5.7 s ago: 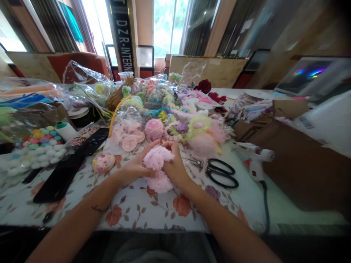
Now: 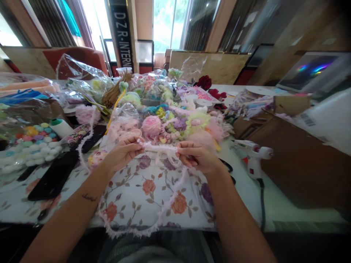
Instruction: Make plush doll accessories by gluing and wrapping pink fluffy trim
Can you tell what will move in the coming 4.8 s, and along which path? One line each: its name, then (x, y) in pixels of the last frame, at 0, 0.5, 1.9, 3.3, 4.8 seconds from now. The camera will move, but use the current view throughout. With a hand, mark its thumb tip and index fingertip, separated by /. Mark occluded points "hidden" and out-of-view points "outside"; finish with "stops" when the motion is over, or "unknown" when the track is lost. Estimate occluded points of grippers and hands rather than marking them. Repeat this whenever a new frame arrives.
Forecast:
pink fluffy trim: (159, 148) (155, 153) (152, 154) (165, 150) (143, 152)
left hand: (142, 147)/(142, 142) (150, 152)/(151, 149) (151, 152)/(149, 153) (158, 156)/(156, 161) (127, 152)/(123, 156)
right hand: (177, 150)/(179, 156) (159, 166)/(150, 161) (152, 156)/(157, 161) (176, 139)/(179, 145) (159, 153)/(159, 155)

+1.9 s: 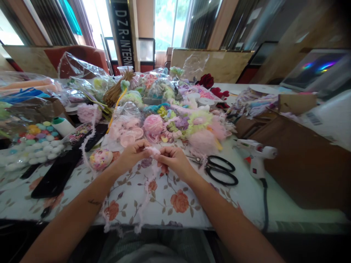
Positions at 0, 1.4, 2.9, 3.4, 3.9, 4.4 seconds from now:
pink fluffy trim: (154, 153) (167, 148) (144, 151) (147, 155) (148, 156) (152, 156)
left hand: (153, 151)/(151, 152) (160, 155)/(158, 160) (128, 150)/(125, 155) (130, 156)/(134, 159) (136, 161)/(137, 151) (137, 156)/(138, 157)
right hand: (154, 155)/(159, 160) (178, 138)/(181, 144) (160, 151)/(161, 153) (163, 151)/(163, 155) (163, 153)/(163, 155) (168, 155)/(168, 157)

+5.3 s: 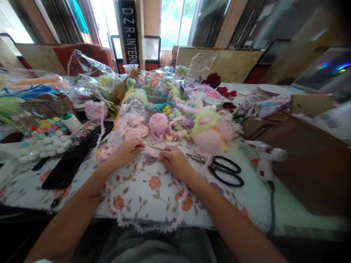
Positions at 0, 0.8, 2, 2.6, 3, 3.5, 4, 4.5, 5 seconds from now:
pink fluffy trim: (152, 152) (155, 153) (154, 155) (153, 155) (153, 155) (154, 151) (153, 155) (164, 152) (153, 154)
left hand: (143, 147)/(144, 150) (145, 153)/(147, 154) (144, 156)/(143, 158) (144, 158)/(142, 158) (144, 157)/(143, 158) (145, 150)/(144, 152) (149, 145)/(152, 136) (164, 152)/(163, 156) (143, 154)/(136, 160)
right hand: (160, 157)/(160, 159) (167, 153)/(167, 156) (166, 155)/(164, 158) (162, 157)/(159, 153) (162, 157)/(162, 157) (164, 151)/(163, 154) (162, 157)/(161, 160) (165, 151)/(166, 157) (166, 152)/(167, 157)

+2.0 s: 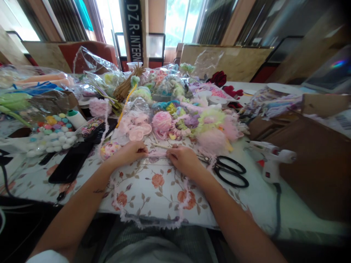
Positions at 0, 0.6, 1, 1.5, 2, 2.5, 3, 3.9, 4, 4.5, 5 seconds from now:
pink fluffy trim: (157, 153) (156, 153) (156, 154) (157, 149) (156, 153) (167, 150) (156, 152) (164, 152) (163, 152) (163, 151) (169, 160)
thin white stick: (160, 147) (160, 147) (160, 147) hidden hidden hidden hidden hidden hidden hidden (169, 146)
left hand: (147, 154)/(146, 156) (147, 155)/(146, 156) (147, 155)/(146, 156) (148, 148)/(147, 150) (153, 143)/(156, 134) (168, 150)/(166, 155) (146, 151)/(140, 157) (162, 154)/(158, 159) (161, 153)/(157, 159) (165, 152)/(158, 159) (164, 158)/(159, 165)
right hand: (169, 154)/(167, 156) (165, 156)/(163, 151) (166, 155)/(165, 156) (168, 149)/(166, 153) (165, 155)/(165, 159) (169, 149)/(170, 155) (169, 150)/(170, 155) (166, 153)/(165, 157) (165, 153)/(164, 156) (166, 153)/(164, 156) (174, 147)/(173, 147)

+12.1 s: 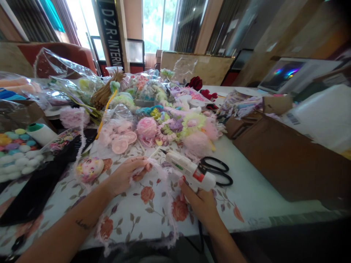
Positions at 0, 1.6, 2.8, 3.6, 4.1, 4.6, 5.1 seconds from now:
pink fluffy trim: (157, 167) hidden (158, 170) (155, 166) (155, 164) (153, 162) (152, 160)
white hot glue gun: (190, 171) (257, 157) (257, 163) stops
thin white stick: (154, 153) hidden (145, 156) (161, 152) (160, 153) (162, 149) (170, 154)
right hand: (181, 179)/(184, 195) (245, 161)/(247, 167) (167, 143)/(165, 149) (158, 154)/(158, 158) (155, 154)/(160, 161) (155, 156)/(159, 159) (157, 153)/(163, 157)

